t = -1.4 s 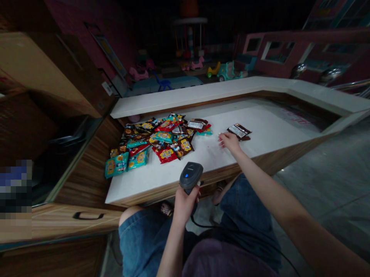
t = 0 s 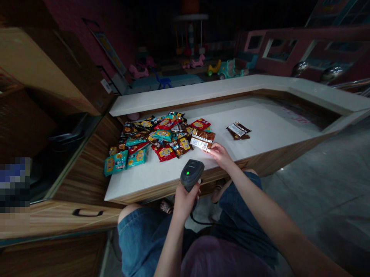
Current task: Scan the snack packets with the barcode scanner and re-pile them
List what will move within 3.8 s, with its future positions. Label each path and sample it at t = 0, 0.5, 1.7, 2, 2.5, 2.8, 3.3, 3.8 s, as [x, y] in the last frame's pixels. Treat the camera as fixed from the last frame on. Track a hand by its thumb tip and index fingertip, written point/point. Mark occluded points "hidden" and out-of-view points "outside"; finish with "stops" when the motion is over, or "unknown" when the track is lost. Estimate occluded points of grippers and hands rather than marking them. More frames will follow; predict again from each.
brown snack packet: [202, 141] [239, 127] [240, 122] stops
red snack packet: [200, 124] [200, 124] [204, 128] [205, 144] [207, 142] [208, 139] [231, 135] hidden
right hand: [208, 150]/[212, 151] [239, 130]/[243, 135] [213, 126]/[209, 128] [215, 138]/[213, 141] [218, 136]/[214, 141] [219, 136]/[214, 138] [239, 130]/[237, 129] unknown

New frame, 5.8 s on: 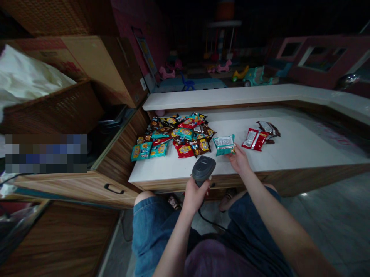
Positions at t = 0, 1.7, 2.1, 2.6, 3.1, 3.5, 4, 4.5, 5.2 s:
gray barcode scanner: [203, 171] [200, 174] [206, 170] [206, 171] [199, 175] [197, 176] [196, 175] [201, 175] [200, 176]
brown snack packet: [201, 145] [221, 145] [222, 148] [222, 148] [250, 132] [250, 137] stops
brown snack packet: hidden [208, 131] [208, 131] [208, 131] [208, 131] [208, 131] [203, 133] [217, 144] [218, 143]
left hand: [210, 180]/[206, 184] [207, 183]/[204, 189] [213, 180]/[210, 187] [215, 181]/[211, 188] [206, 184]/[203, 190] [206, 184]/[201, 191] [203, 184]/[200, 190] [208, 184]/[204, 189] [208, 184]/[203, 190]

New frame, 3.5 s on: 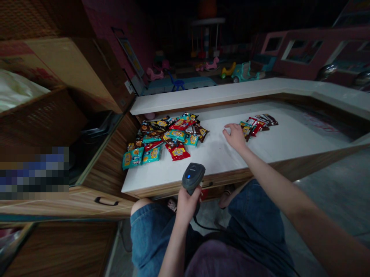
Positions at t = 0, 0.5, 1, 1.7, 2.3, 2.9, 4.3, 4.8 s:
gray barcode scanner: [193, 178] [192, 178] [197, 177] [196, 178] [185, 167] [186, 164] stops
brown snack packet: [201, 132] [195, 133] [210, 143] [211, 143] [241, 130] stops
red snack packet: [181, 125] [181, 125] [181, 125] [181, 125] [181, 125] [182, 129] [218, 134] [238, 125]
left hand: [202, 185]/[199, 193] [200, 186]/[197, 192] [205, 185]/[201, 191] [204, 185]/[200, 192] [193, 174]/[192, 180] stops
right hand: [223, 129]/[223, 128] [197, 133]/[199, 137] [215, 148]/[215, 143] [215, 148]/[216, 142] [244, 133]/[243, 126] [190, 134]/[187, 126] [219, 141]/[217, 139] [241, 132]/[242, 124]

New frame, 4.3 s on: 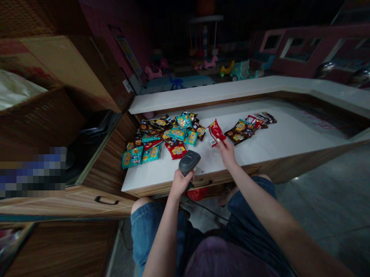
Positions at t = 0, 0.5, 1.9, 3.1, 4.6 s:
red snack packet: [217, 132] [237, 123] [240, 116] stops
teal snack packet: [176, 134] [176, 134] [206, 141] [229, 132] [237, 132]
teal snack packet: [191, 137] [191, 137] [191, 137] [191, 137] [204, 139]
right hand: [218, 139]/[216, 137] [241, 131]/[241, 122] [213, 143]/[212, 140] [233, 140]/[230, 134] [214, 143]/[215, 142]

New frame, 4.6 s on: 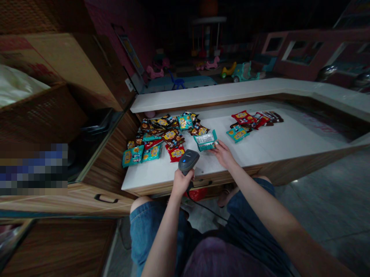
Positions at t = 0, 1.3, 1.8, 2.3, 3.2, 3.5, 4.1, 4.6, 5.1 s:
teal snack packet: [206, 140] [235, 132] [225, 137] stops
brown snack packet: [200, 131] [200, 131] [198, 134] [201, 136] [202, 144] [209, 139] [233, 130] stops
teal snack packet: [185, 122] [185, 122] [185, 122] [185, 122] [185, 122] [185, 122] [185, 122] [185, 130] [200, 140]
right hand: [215, 143]/[216, 143] [245, 138]/[239, 132] [200, 141]/[199, 131] [208, 140]/[205, 137] [210, 146]/[206, 143] [216, 143]/[212, 137] [214, 136]/[215, 129] [188, 133]/[189, 133] [207, 139]/[207, 138]

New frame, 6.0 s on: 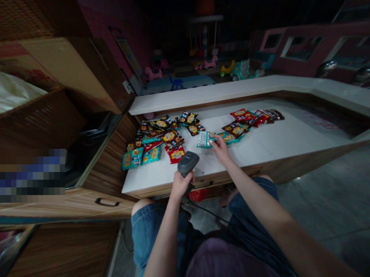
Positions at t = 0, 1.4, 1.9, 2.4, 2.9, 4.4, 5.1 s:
teal snack packet: [206, 139] [238, 127] stops
brown snack packet: [195, 129] [193, 132] [205, 138] [217, 130] [231, 120] [240, 119] [240, 119]
black snack packet: [189, 118] [189, 118] [189, 118] [189, 118] [189, 118] [200, 140] [201, 145]
right hand: [210, 143]/[211, 139] [195, 137]/[193, 132] [215, 134]/[211, 138] unknown

